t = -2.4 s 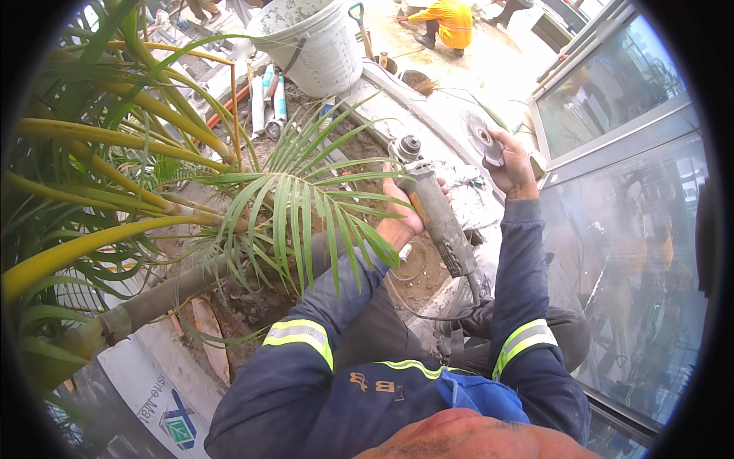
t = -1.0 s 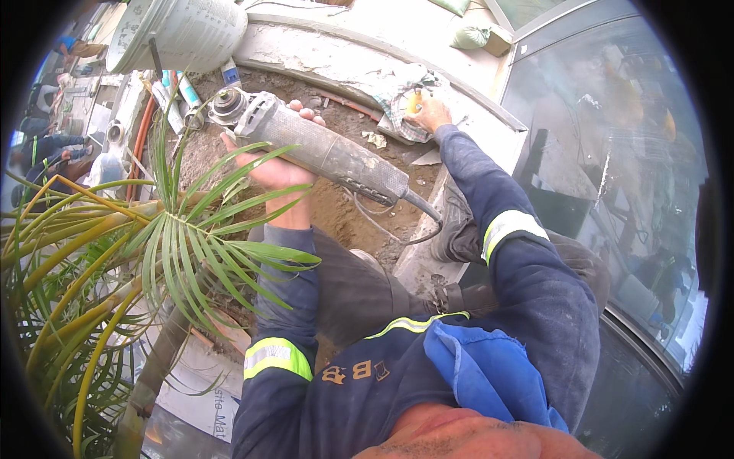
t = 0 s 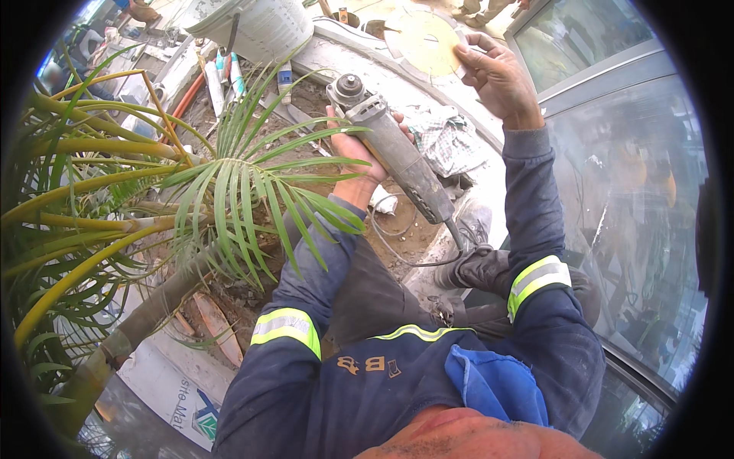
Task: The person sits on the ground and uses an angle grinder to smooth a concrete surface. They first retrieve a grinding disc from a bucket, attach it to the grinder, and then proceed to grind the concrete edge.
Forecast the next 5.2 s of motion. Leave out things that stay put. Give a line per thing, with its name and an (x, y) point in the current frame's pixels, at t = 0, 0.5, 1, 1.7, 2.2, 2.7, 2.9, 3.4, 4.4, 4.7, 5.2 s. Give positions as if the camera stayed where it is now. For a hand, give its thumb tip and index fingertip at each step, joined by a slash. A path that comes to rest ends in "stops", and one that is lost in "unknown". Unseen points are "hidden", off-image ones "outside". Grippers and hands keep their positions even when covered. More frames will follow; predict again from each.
gray corded angle grinder: (396, 155) (408, 170) (417, 173) stops
yellow segmented cutting disc: (429, 45) (373, 87) (390, 93) (395, 94) (398, 97) (393, 95) (396, 93) (405, 92) stops
left hand: (323, 112)/(385, 103) (345, 110)/(406, 109) (353, 111)/(418, 114) (355, 111)/(420, 116) (361, 111)/(422, 118) stops
right hand: (461, 50)/(457, 46) (400, 84)/(402, 81) (414, 98)/(419, 94) (429, 92)/(430, 92) (410, 91)/(401, 83) (409, 102)/(396, 90) (408, 102)/(395, 88) (402, 102)/(400, 85) (406, 103)/(399, 85) (408, 103)/(408, 83) (406, 103)/(412, 88)

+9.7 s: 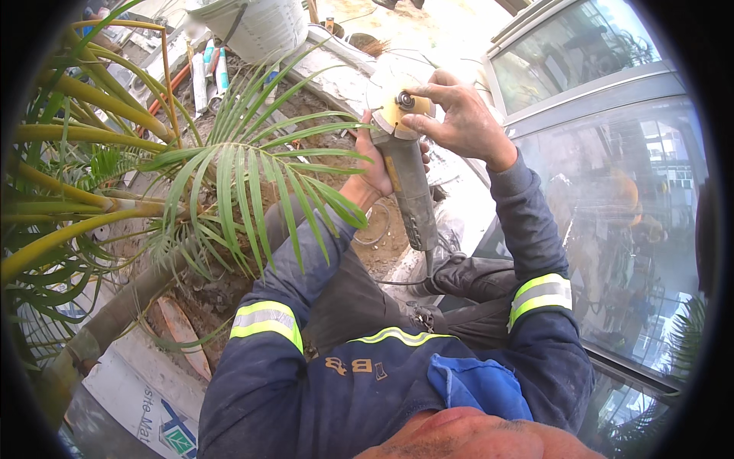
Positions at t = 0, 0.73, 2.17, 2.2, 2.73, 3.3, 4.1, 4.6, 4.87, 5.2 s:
gray corded angle grinder: (407, 178) (398, 149) (444, 179) (443, 181) (560, 184) (583, 212) (577, 223) (568, 218) (568, 225) (569, 191)
yellow segmented cutting disc: (404, 102) (376, 88) (473, 142) (471, 140) (591, 126) (632, 193) (635, 213) (618, 196) (620, 201) (603, 139)
small metal lock nut: (405, 101) (379, 84) hidden hidden hidden hidden hidden hidden hidden hidden
left hand: (359, 111)/(421, 127) (327, 115)/(379, 104) (444, 189)/(446, 153) (441, 186)/(447, 154) (543, 185)/(558, 147) (580, 240)/(599, 180) (565, 263)/(596, 193) (564, 254)/(584, 178) (573, 264)/(592, 182) (548, 191)/(574, 139)
right hand: (405, 113)/(418, 98) (418, 201)/(414, 170) (511, 140)/(449, 101) (520, 155)/(456, 99) (645, 175)/(570, 56) (670, 291)/(638, 117) (646, 346)/(678, 189) (663, 253)/(610, 124) (658, 283)/(624, 151) (683, 306)/(681, 208)

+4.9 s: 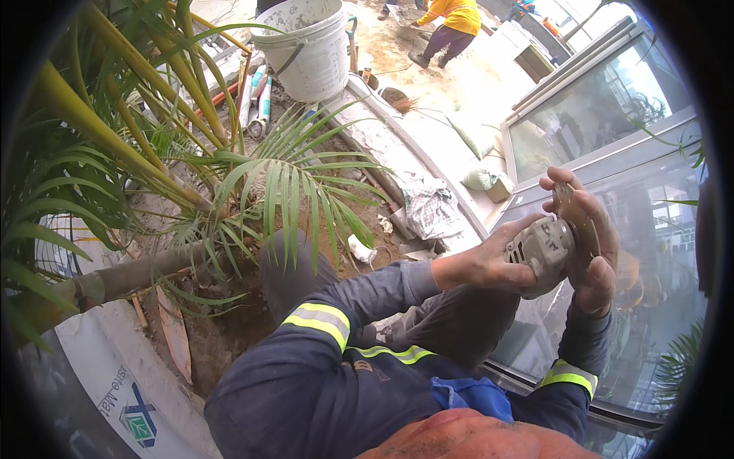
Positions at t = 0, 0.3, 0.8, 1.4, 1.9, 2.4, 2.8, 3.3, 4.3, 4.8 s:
gray corded angle grinder: (537, 255) (538, 227) (536, 192) (494, 207) (404, 235) (422, 221) (467, 225) (491, 226) (490, 299) (485, 289)
yellow segmented cutting disc: (577, 227) (568, 183) (553, 130) (513, 159) (406, 199) (436, 185) (489, 201) (507, 206) (521, 282) (516, 270)
dirty checkered rag: (429, 209) (429, 209) (429, 209) (429, 209) (429, 209) (429, 209) (429, 209) (429, 209) (439, 191) hidden
left hand: (535, 280)/(564, 224) (514, 221)/(550, 188) (492, 130)/(551, 155) (492, 202)/(491, 207) (384, 203)/(403, 209) (408, 198)/(422, 207) (470, 239)/(466, 238) (495, 243)/(493, 246) (431, 175)/(436, 168) (416, 125)/(417, 110)
right hand: (609, 281)/(575, 184) (653, 314)/(634, 223) (518, 258)/(528, 241) (480, 253)/(485, 242) (408, 270)/(419, 263) (417, 252)/(425, 249) (452, 247)/(453, 243) (478, 255)/(476, 254) (465, 320)/(468, 316) (461, 308)/(464, 304)

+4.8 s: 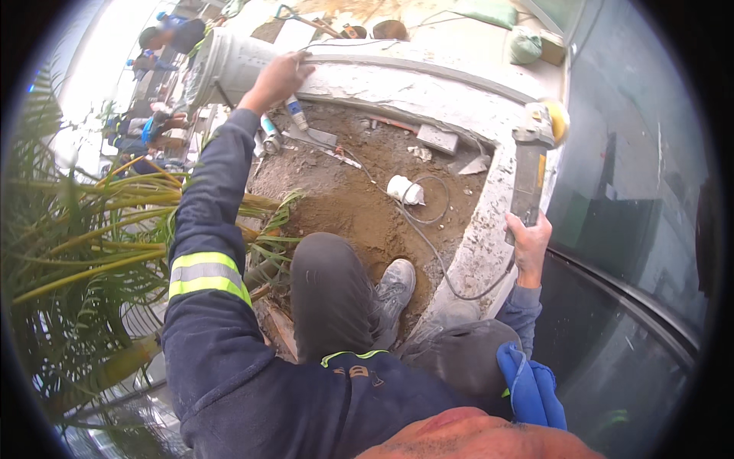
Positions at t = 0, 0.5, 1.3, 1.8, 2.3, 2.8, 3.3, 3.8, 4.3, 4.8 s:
gray corded angle grinder: (529, 172) (523, 194) (533, 173) (529, 179) (529, 176) (526, 187) (531, 192) (530, 195) (528, 182) (526, 190)
yellow segmented cutting disc: (554, 123) (552, 155) (563, 151) (559, 154) (558, 153) (554, 167) stops
left hand: (313, 68)/(307, 56) (517, 196)/(517, 196) (535, 182)/(533, 182) (530, 186)/(529, 190) (529, 183)/(529, 189) (528, 195)/(527, 199) (534, 203)/(531, 206) (534, 205)/(531, 207) (529, 188)/(527, 194) (526, 196)/(525, 200)
right hand: (509, 215)/(514, 206) (503, 231)/(522, 215) (509, 210)/(526, 205) (507, 218)/(526, 213) (505, 216)/(526, 210) (503, 224)/(525, 216) (509, 228)/(522, 226) (508, 230)/(523, 227) (505, 224)/(520, 218) (503, 232)/(524, 223)

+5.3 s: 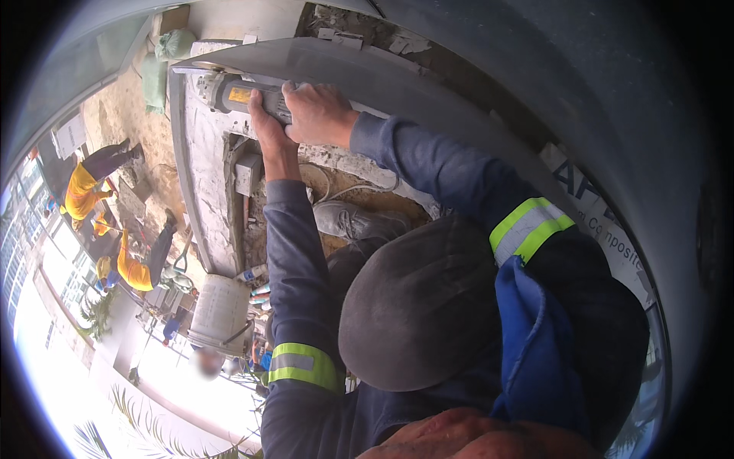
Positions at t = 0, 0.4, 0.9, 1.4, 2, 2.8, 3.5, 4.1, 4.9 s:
gray corded angle grinder: (244, 98) (253, 99) (257, 100) (251, 99) (245, 94) (237, 89) (227, 86) (220, 87) (216, 86)
yellow segmented cutting disc: (212, 67) (221, 67) (223, 67) (218, 66) (212, 65) (202, 65) (195, 65) (188, 63) (185, 65)
left hand: (253, 93)/(269, 81) (264, 94)/(278, 82) (268, 97)/(284, 85) (262, 96)/(277, 84) (254, 89)/(268, 78) (245, 83)/(259, 75) (235, 81)/(249, 73) (230, 81)/(244, 72) (224, 80)/(238, 72)
right hand: (300, 123)/(294, 94) (309, 126)/(305, 90) (316, 132)/(311, 93) (306, 126)/(304, 93) (298, 118)/(294, 91) (284, 112)/(284, 88) (270, 107)/(274, 86) (267, 106)/(265, 83) (258, 104)/(260, 84)

